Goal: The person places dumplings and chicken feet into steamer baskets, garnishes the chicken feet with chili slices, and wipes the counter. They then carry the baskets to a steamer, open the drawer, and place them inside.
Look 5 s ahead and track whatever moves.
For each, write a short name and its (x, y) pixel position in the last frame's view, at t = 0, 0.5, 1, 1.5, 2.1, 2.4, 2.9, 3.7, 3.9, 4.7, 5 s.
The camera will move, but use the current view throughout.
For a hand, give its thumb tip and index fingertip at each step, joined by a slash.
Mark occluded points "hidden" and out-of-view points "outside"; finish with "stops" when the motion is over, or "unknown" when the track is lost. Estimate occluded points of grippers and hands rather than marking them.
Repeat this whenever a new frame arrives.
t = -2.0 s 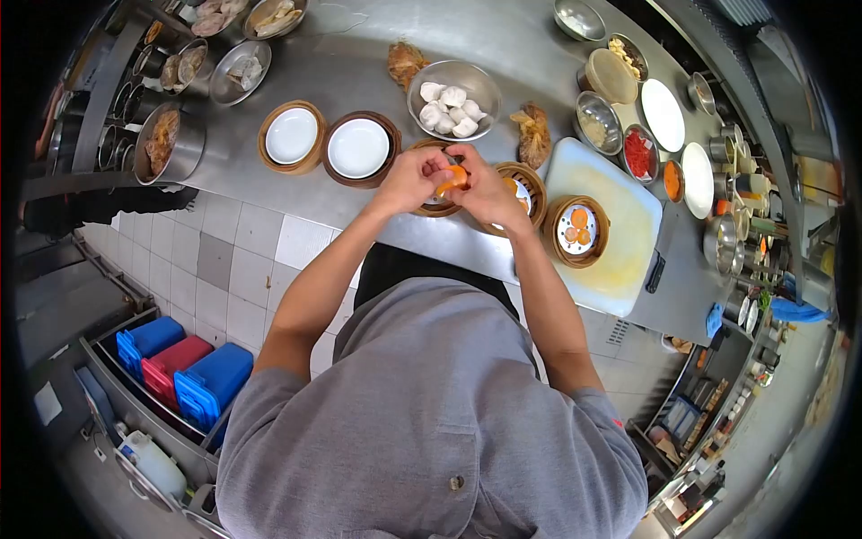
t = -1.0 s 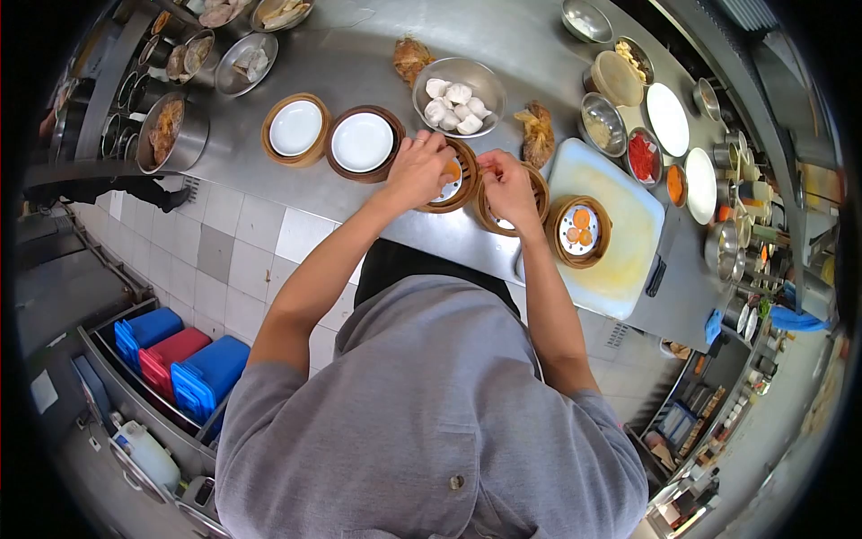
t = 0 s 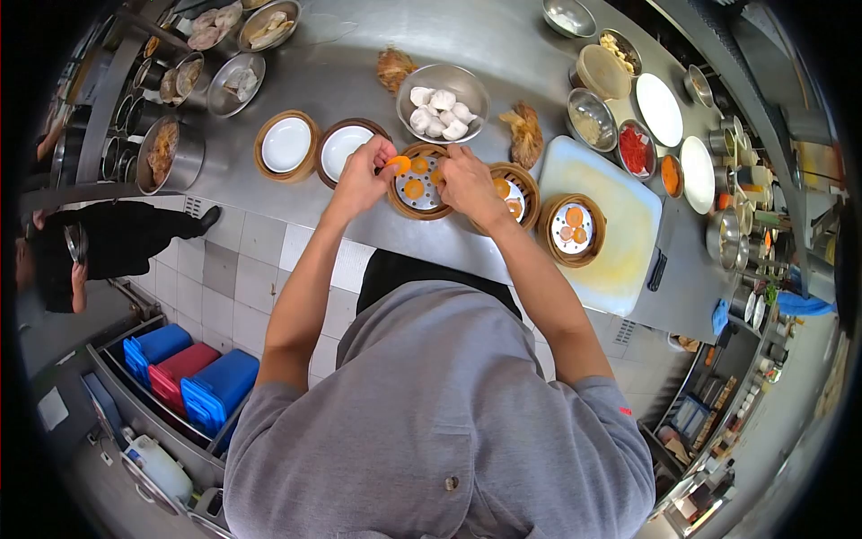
white dumpling: hidden hidden hidden hidden hidden hidden hidden (474, 135) (479, 168) (503, 188) (502, 189)
stack of carrot slices: (399, 164) (412, 164) (427, 165) (443, 165) (665, 179) (672, 175) hidden hidden hidden hidden hidden
left hand: (395, 167)/(392, 155) (403, 187)/(409, 178) (410, 192)/(417, 183) (433, 165)/(442, 137) (396, 211)/(394, 198) (408, 220)/(407, 203) (412, 226)/(412, 208) (430, 193)/(428, 174) (475, 176)/(476, 161) (434, 199)/(432, 190) (427, 192)/(422, 180)
right hand: (447, 183)/(447, 174) (450, 188)/(447, 183) (450, 191)/(444, 190) (449, 180)/(448, 174) (670, 180)/(672, 179) (682, 170)/(684, 169) (524, 156)/(524, 146) (473, 156)/(476, 125) (476, 192)/(479, 159) (516, 200)/(499, 180) (518, 199)/(501, 179)

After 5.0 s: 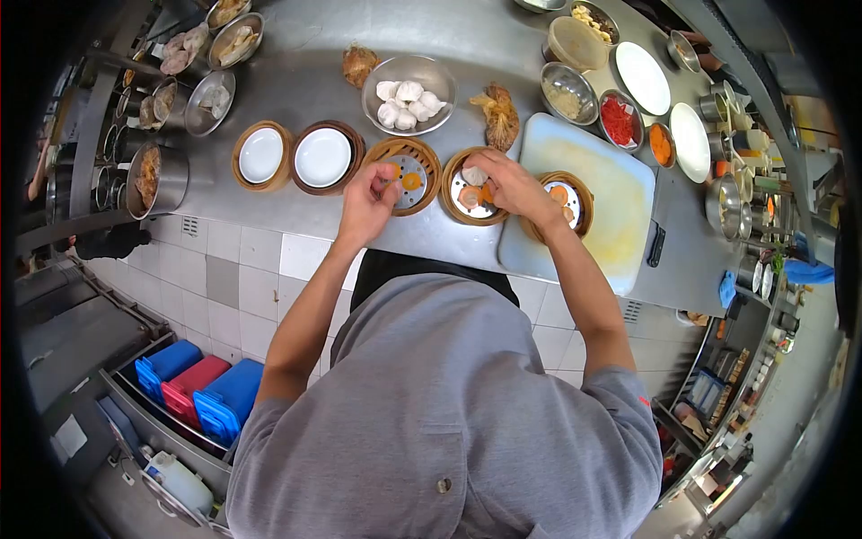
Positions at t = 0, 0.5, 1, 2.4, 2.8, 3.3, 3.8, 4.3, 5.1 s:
white dumpling: hidden hidden (447, 152) (499, 191) stops
white dumpling: hidden hidden hidden (435, 149) (466, 211) (471, 196) stops
left hand: (398, 186)/(393, 174) (395, 121)/(387, 100) (440, 163)/(444, 140) (425, 148)/(437, 135) (468, 231)/(478, 193) (478, 212)/(467, 195) (476, 214)/(470, 198) (406, 105)/(422, 84) (517, 232)/(512, 205)
right hand: (493, 183)/(472, 164) (486, 170)/(482, 151) (446, 171)/(449, 143) (496, 206)/(510, 173) (477, 223)/(482, 199) (503, 205)/(508, 179) (505, 203)/(504, 181) (509, 208)/(520, 181) (515, 230)/(530, 202)

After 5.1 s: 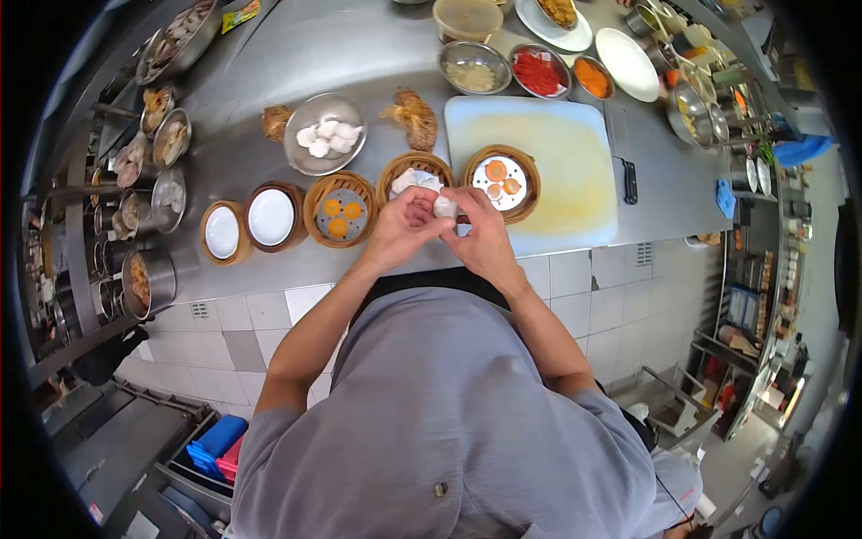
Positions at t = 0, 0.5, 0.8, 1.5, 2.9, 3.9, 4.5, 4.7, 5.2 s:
white dumpling: (446, 206) (507, 177) (493, 165) stops
white dumpling: hidden hidden hidden hidden (438, 236) (576, 210) (580, 184) (625, 172) (582, 189)
white dumpling: hidden hidden hidden hidden (435, 249) (585, 221) (590, 189) (626, 185) (592, 192)
left hand: (449, 224)/(439, 199) (337, 145)/(322, 124) (342, 151)/(331, 122) (334, 155)/(350, 124) (456, 248)/(444, 215) (579, 208)/(565, 197) (569, 221)/(568, 212) (578, 212)/(578, 196) (582, 202)/(584, 177)
right hand: (445, 223)/(449, 191) (519, 188)/(504, 167) (520, 173)/(504, 148) (491, 177)/(503, 154) (447, 216)/(442, 225) (580, 195)/(564, 198) (581, 195)/(588, 171) (610, 182)/(623, 159) (628, 180)/(643, 163)

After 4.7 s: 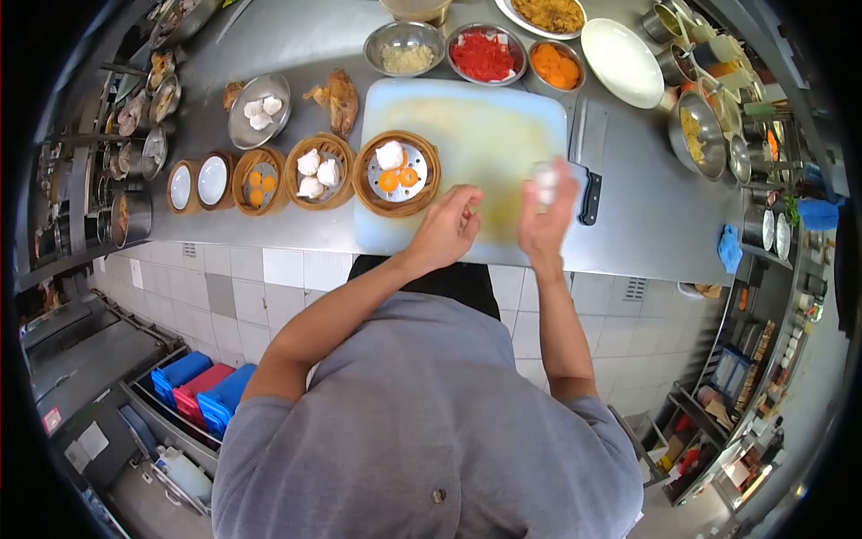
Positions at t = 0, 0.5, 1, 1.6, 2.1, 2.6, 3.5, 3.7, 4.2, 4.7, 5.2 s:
black-handled cleaver: (590, 159) (589, 152) (597, 191) (533, 174) (612, 193) (599, 199) stops
white dumpling: (544, 175) (501, 193) (508, 197) (509, 198) (507, 198) (504, 188) (385, 185) (387, 181) (381, 177) stops
white dumpling: (544, 193) (515, 198) (524, 198) (528, 198) (531, 199) (529, 198) (421, 178) (410, 178) stops
left hand: (477, 217)/(479, 198) (500, 207)/(507, 179) (509, 210)/(509, 189) (506, 211)/(508, 193) (502, 212)/(515, 192) (498, 196)/(507, 179) (388, 198)/(372, 164) (384, 193)/(371, 160) (375, 189)/(356, 160) (333, 193)/(324, 185) (379, 278)/(373, 273)
right hand: (520, 186)/(545, 158) (573, 192)/(598, 173) (564, 225)/(569, 226) (517, 227)/(522, 235) (621, 210)/(601, 211) (531, 218)/(533, 187) (423, 191)/(426, 168) (413, 192)/(416, 166) (405, 185)/(420, 153) (572, 44)/(575, 48) (547, 36)/(544, 37)

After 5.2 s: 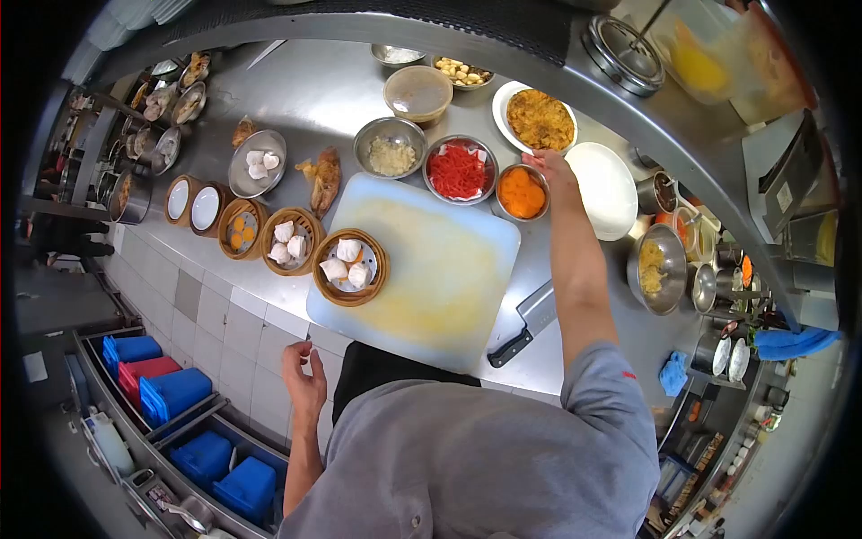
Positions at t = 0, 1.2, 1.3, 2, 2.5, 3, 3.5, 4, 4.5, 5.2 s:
white plate for omelette: (535, 119) (628, 234) (637, 293) (619, 492) (636, 507) (665, 519) (681, 528) (678, 529) (678, 526) hidden
left hand: (313, 352)/(309, 347) (361, 358)/(363, 351) (391, 360)/(396, 353) (649, 491)/(649, 477) (645, 508)/(644, 507) (697, 466)/(698, 460) (652, 415)/(650, 414) (656, 442)/(654, 437) (651, 457)/(648, 453) (614, 473)/(610, 475)
right hand: (533, 152)/(531, 151) (618, 282)/(630, 266) (619, 337)/(632, 321) (589, 501)/(601, 495) (609, 516)/(617, 512) (642, 525)/(646, 524) (668, 529)/(667, 530) (670, 528)/(666, 530) (668, 527)/(667, 525) (648, 454)/(648, 449)

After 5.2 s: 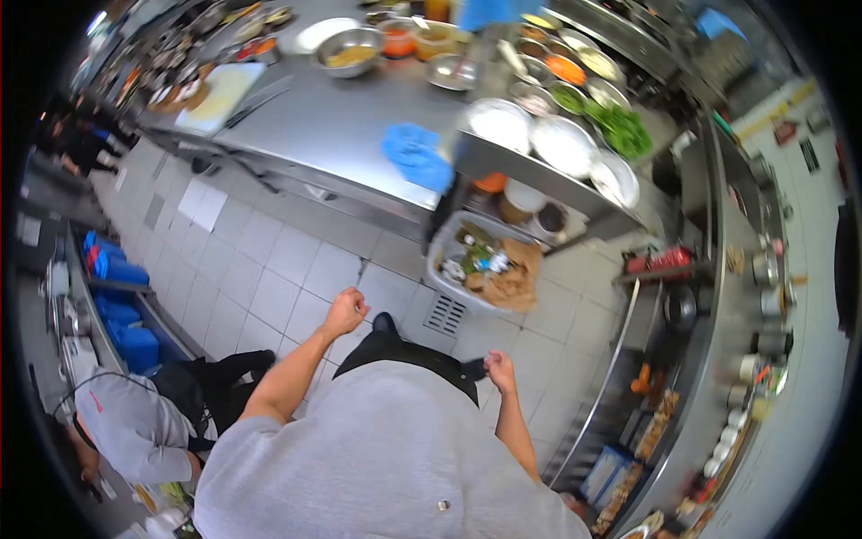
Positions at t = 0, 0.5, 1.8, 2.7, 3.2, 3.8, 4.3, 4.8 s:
white dumpling: hidden hidden hidden (198, 64) (181, 66) (180, 75) (177, 81) (178, 84)
white dumpling: hidden hidden hidden hidden hidden (198, 66) (180, 76) (179, 83)
left hand: (367, 309)/(361, 310) (272, 303)/(270, 298) (171, 254)/(173, 256) (162, 85)/(161, 85) (192, 74)/(200, 66) (196, 68)/(200, 63) (178, 76)/(182, 74) (178, 82)/(181, 80)
right hand: (489, 359)/(490, 352) (383, 255)/(383, 251) (176, 105)/(176, 104) (194, 66)/(201, 60) (179, 65)/(185, 64) (182, 72)/(183, 74) (176, 85)/(178, 79) (176, 90)/(179, 82)

